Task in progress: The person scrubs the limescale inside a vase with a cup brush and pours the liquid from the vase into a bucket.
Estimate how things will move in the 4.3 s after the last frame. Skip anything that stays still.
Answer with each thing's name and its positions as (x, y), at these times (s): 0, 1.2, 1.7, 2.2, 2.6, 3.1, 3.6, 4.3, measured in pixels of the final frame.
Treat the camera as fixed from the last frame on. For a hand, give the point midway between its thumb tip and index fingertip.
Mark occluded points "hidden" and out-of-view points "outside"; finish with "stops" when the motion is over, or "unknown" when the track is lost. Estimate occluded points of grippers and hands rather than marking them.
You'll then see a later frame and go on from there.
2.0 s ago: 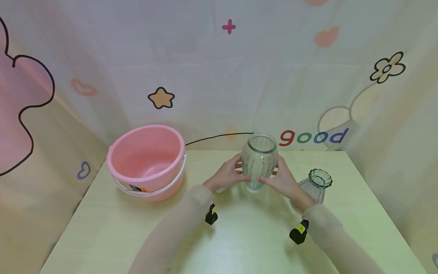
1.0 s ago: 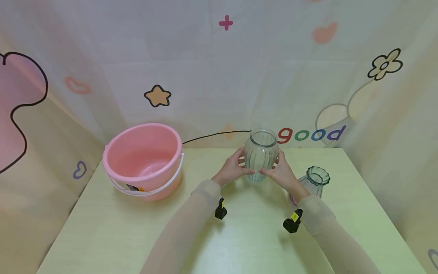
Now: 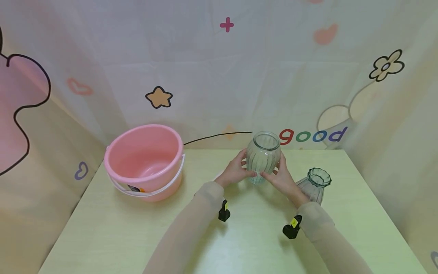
small purple glass vase with ruffled rim: (312, 188) (312, 188) (312, 188) (312, 188) (310, 190) (312, 189) (312, 190) (293, 192)
left hand: (254, 159) (256, 183) (276, 186) (294, 179) (300, 178) (303, 182) (303, 183) (288, 185)
right hand: (267, 158) (282, 175) (317, 181) (323, 184) (315, 184) (312, 186) (310, 187) (296, 187)

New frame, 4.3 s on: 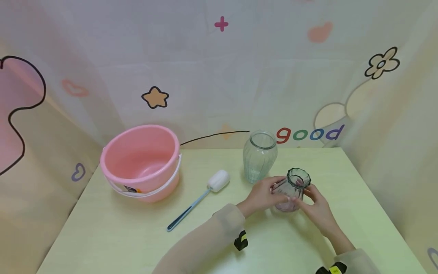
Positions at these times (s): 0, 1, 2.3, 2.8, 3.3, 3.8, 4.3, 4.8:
small purple glass vase with ruffled rim: (290, 191) (243, 199) (224, 209) stops
left hand: (285, 184) (242, 193) (224, 203) (223, 202) (222, 202) (204, 201) (188, 208) (183, 217)
right hand: (293, 186) (250, 194) (232, 202) stops

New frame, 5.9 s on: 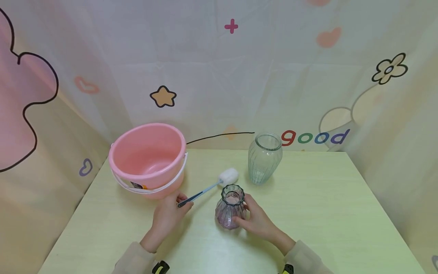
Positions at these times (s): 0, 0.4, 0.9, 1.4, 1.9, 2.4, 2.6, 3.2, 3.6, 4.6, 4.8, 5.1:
blue-handled cup brush with white sponge head: (209, 189) (209, 183) (206, 179) (204, 178) (194, 187) (197, 187) (198, 185) (196, 182) (199, 168) (233, 164) (235, 166) (235, 167)
left hand: (193, 199) (195, 186) (193, 168) (194, 159) (199, 157) (203, 157) (204, 158) (202, 155) (203, 138) (237, 130) (240, 132) (240, 134)

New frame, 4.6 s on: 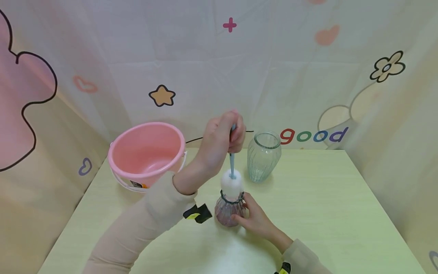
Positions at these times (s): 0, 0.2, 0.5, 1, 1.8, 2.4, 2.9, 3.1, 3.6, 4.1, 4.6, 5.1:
blue-handled cup brush with white sponge head: (232, 161) (234, 163) (234, 165) (234, 167) (234, 169) (232, 173) (233, 176) (233, 175) (236, 179) (238, 191) (237, 192) (235, 184)
left hand: (236, 128) (239, 130) (239, 132) (241, 132) (240, 134) (234, 141) (235, 144) (236, 143) (244, 145) (242, 149) (239, 151) (244, 153)

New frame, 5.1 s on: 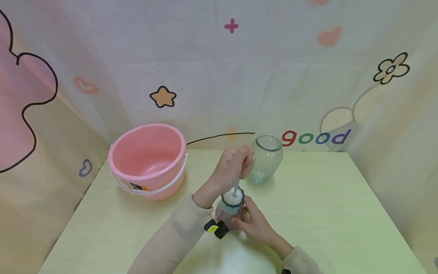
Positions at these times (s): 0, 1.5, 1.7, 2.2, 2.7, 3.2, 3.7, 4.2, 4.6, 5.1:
blue-handled cup brush with white sponge head: (236, 187) (237, 198) (236, 210) (235, 211) (236, 201) (236, 204) (235, 211) (236, 213) (235, 211) (236, 200)
left hand: (245, 156) (240, 161) (238, 167) (239, 169) (243, 164) (242, 168) (239, 174) (240, 176) (242, 173) (242, 164)

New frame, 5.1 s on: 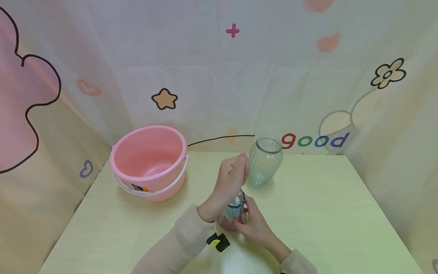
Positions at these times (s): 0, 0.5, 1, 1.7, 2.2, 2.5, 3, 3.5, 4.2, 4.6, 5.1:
blue-handled cup brush with white sponge head: (237, 201) (237, 201) (237, 210) (237, 211) (237, 203) (236, 201) (236, 211) (236, 210) (235, 200) stops
left hand: (243, 165) (242, 166) (242, 172) (243, 176) (241, 168) (244, 164) (242, 173) (241, 174) (239, 166) stops

